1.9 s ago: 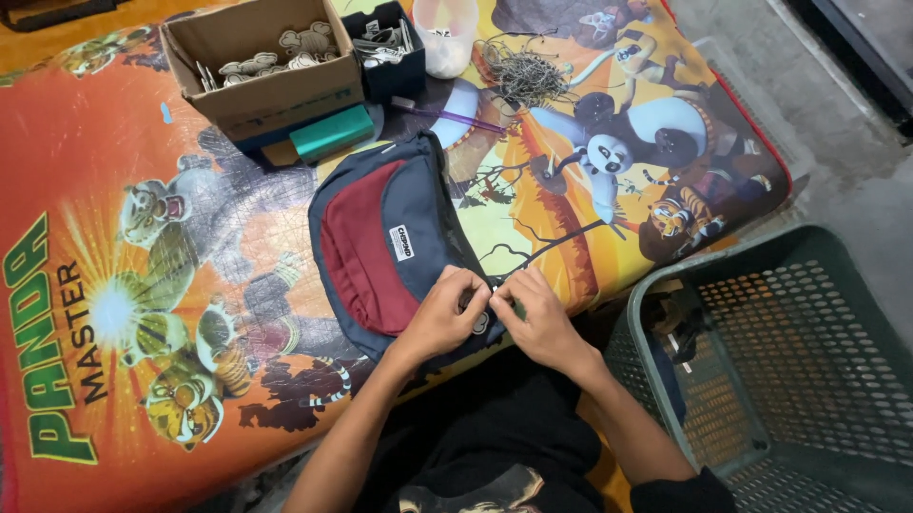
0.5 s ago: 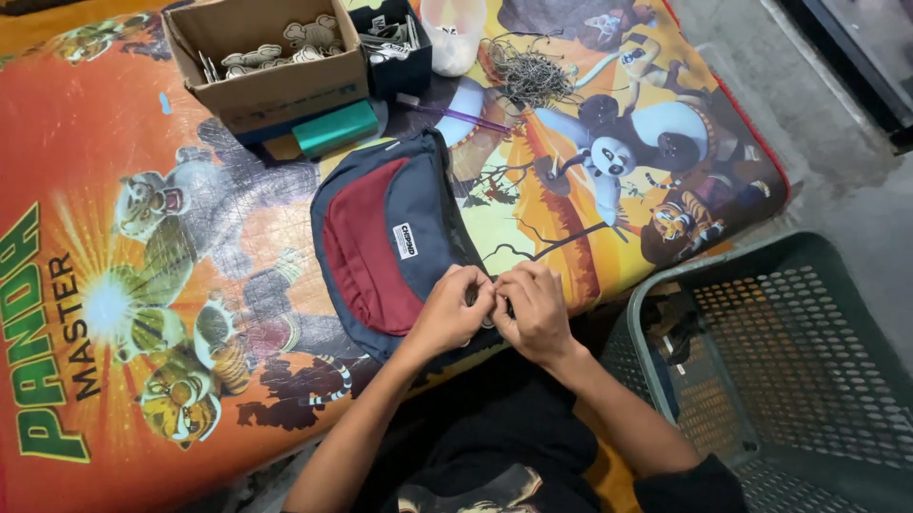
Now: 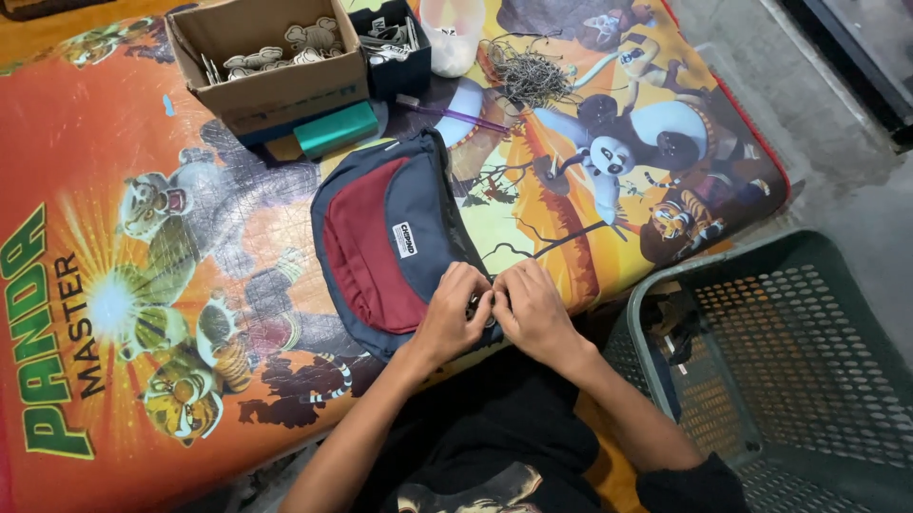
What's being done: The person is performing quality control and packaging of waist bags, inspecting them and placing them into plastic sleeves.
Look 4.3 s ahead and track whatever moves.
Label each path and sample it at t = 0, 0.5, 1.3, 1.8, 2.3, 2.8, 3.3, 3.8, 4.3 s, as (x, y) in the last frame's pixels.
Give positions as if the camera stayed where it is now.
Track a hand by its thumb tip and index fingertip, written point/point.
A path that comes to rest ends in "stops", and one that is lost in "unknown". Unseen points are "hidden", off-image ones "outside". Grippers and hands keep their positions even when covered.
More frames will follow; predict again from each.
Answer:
navy and maroon waist bag with bear tag: (395, 242) (396, 241) (395, 242) (404, 257) (419, 249) (547, 225) (587, 190) (555, 151) (555, 151)
left hand: (491, 292)/(488, 296) (491, 288)/(485, 297) (493, 293)/(483, 298) (519, 370)/(520, 364) (388, 383)/(386, 382) (443, 231)/(429, 199) (445, 267)/(438, 233) (306, 475)/(313, 458) outside
right hand: (499, 291)/(501, 293) (499, 294)/(500, 294) (507, 301)/(510, 304) (420, 216)/(417, 181) (492, 230)/(485, 191) (573, 331)/(585, 279) (557, 272)/(591, 250) (336, 486)/(317, 470) (296, 483)/(300, 466)

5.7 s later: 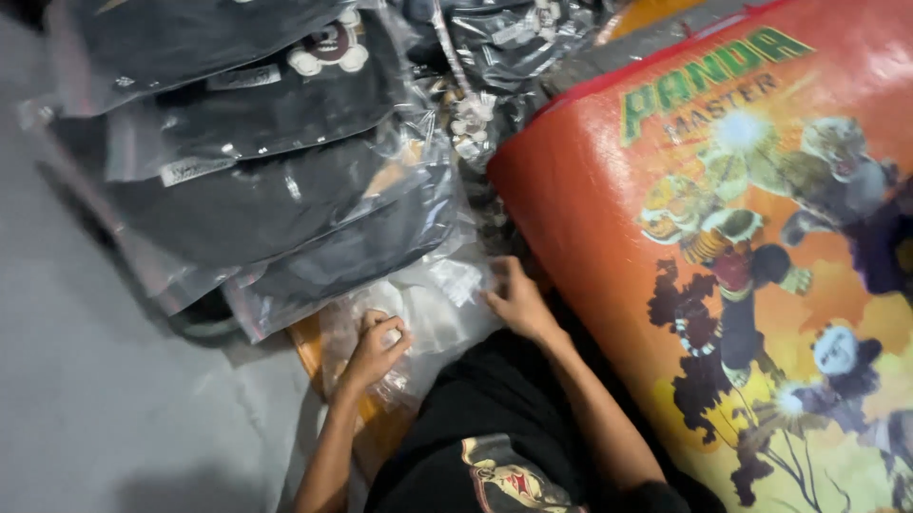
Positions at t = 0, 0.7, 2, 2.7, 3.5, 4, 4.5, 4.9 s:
clear plastic sleeve: (425, 311) (815, 423) (884, 411) (862, 407) (862, 404) (859, 406) (846, 401) (856, 404)
purple toothbrush: outside outside outside outside (864, 400) (881, 410) outside outside
left hand: (412, 339)/(403, 336) (748, 387)/(721, 381) (911, 334)/outside (845, 368)/(889, 357) (830, 319)/(869, 328) (832, 319)/(861, 326) (801, 335)/(858, 314) (810, 339)/(863, 320)
right hand: (484, 296)/(492, 263) outside (849, 477)/(838, 449) outside (789, 421)/(795, 408) (805, 436)/(816, 426) (869, 391)/(867, 376) (912, 359)/(908, 352)

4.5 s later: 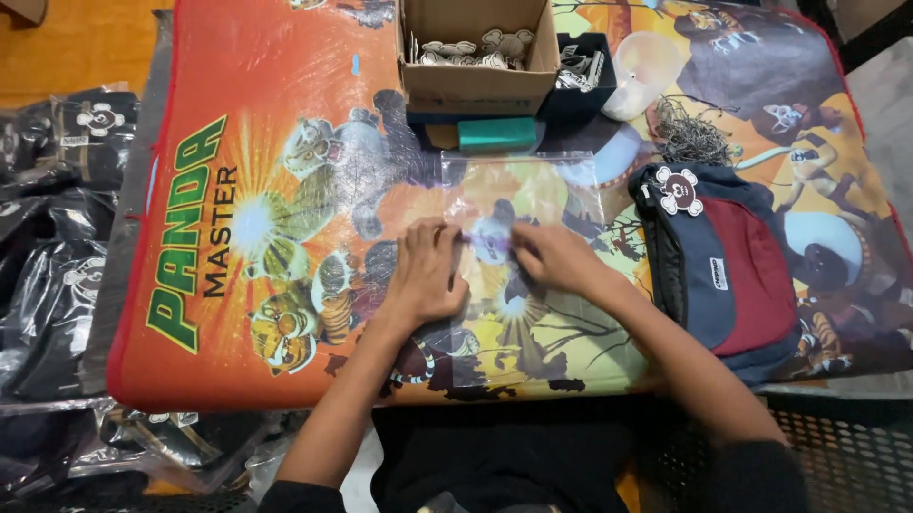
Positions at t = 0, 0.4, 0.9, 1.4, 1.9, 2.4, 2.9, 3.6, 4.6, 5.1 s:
purple toothbrush: (492, 241) (488, 214) (519, 221) (585, 210) (600, 231) (603, 271) (544, 359) (577, 406) (529, 379) (497, 370)
right hand: (520, 260)/(513, 248) (503, 221)/(500, 215) (536, 237)/(530, 230) (596, 235)/(594, 224) (621, 254)/(616, 240) (629, 308)/(623, 288) (579, 385)/(568, 373) (612, 444)/(610, 421) (557, 411)/(548, 393) (514, 394)/(512, 390)

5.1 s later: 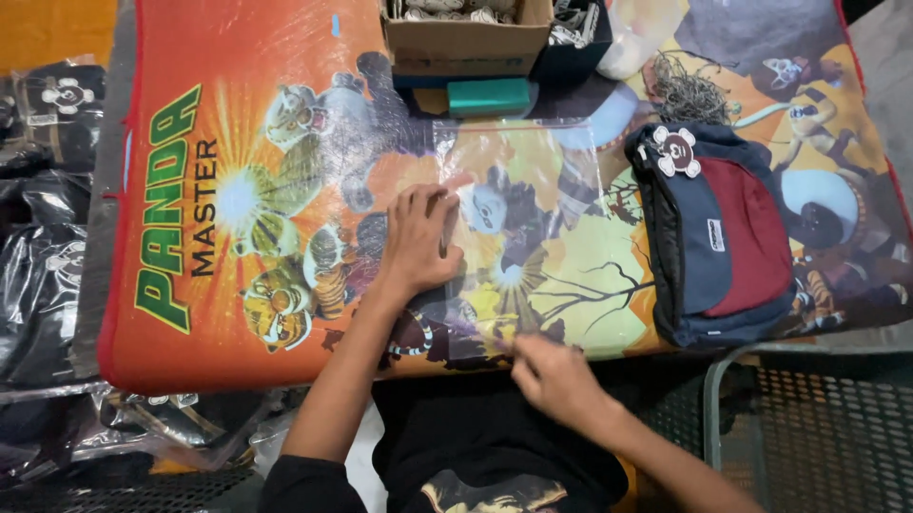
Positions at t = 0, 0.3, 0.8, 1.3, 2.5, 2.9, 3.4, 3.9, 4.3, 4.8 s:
purple toothbrush: (494, 339) (501, 307) (477, 158) (530, 199) (551, 257) (538, 318) (602, 348) (574, 355) (494, 348) (567, 230)
left hand: (450, 248)/(453, 201) (449, 247)/(454, 197) (457, 268)/(456, 221) (455, 257)/(455, 221) (454, 258)/(457, 216) (454, 257)/(458, 215) (458, 256)/(459, 217) (460, 255)/(461, 216) (450, 249)/(458, 216) (455, 248)/(459, 216)
right hand: (512, 360)/(509, 356) (538, 323)/(533, 316) (495, 184)/(495, 175) (533, 226)/(527, 216) (562, 283)/(554, 273) (552, 337)/(544, 322) (610, 364)/(602, 357) (591, 381)/(579, 364) (523, 367)/(515, 358) (573, 245)/(573, 240)

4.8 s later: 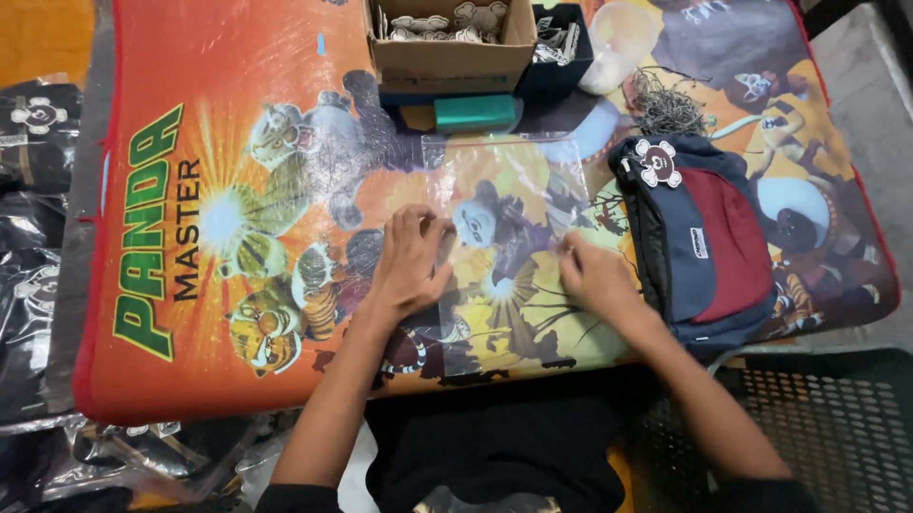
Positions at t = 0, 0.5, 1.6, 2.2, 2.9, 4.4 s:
clear plastic sleeve: (511, 256) (510, 254) (526, 282) (516, 344) (519, 286) (513, 272)
purple toothbrush: (556, 242) (483, 193) (602, 326) (737, 316) (596, 174) (502, 176)
left hand: (447, 264)/(449, 232) (446, 273)/(445, 236) (463, 329)/(484, 297) (463, 265)/(464, 288) (466, 282)/(480, 251) (475, 281)/(455, 214)
right hand: (563, 258)/(563, 252) (499, 224)/(495, 211) (599, 357)/(613, 343) (730, 421)/(677, 333) (570, 221)/(588, 211) (520, 207)/(514, 198)

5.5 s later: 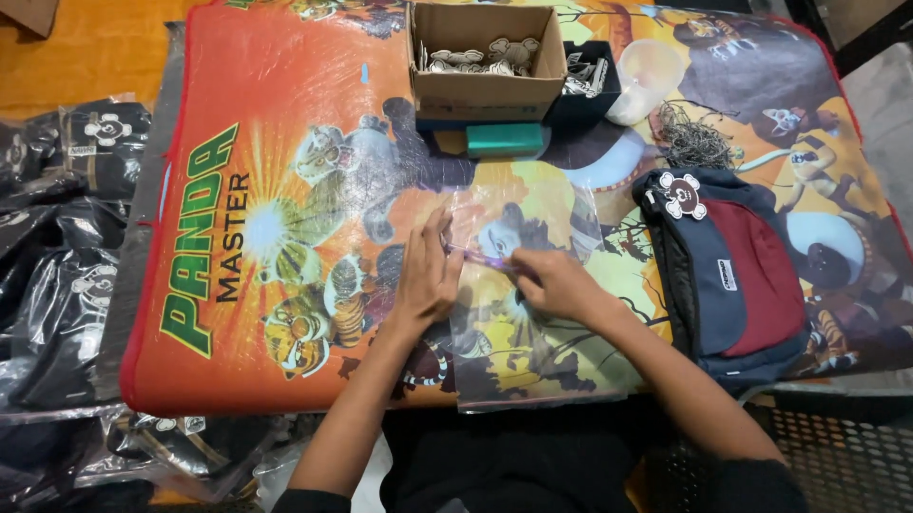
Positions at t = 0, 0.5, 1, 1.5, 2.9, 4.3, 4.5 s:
purple toothbrush: (485, 259) (512, 233) (580, 224) (581, 262) (511, 323) (522, 339) (507, 381)
left hand: (461, 255)/(447, 211) (447, 254)/(446, 215) (454, 269)/(462, 236) (455, 271)/(463, 236) (463, 251)/(466, 225) (476, 269)/(484, 232) (478, 268)/(481, 232)
right hand: (519, 289)/(513, 280) (536, 262)/(527, 247) (597, 250)/(590, 241) (591, 294)/(581, 279) (540, 354)/(524, 332) (562, 368)/(549, 348) (548, 403)/(536, 386)

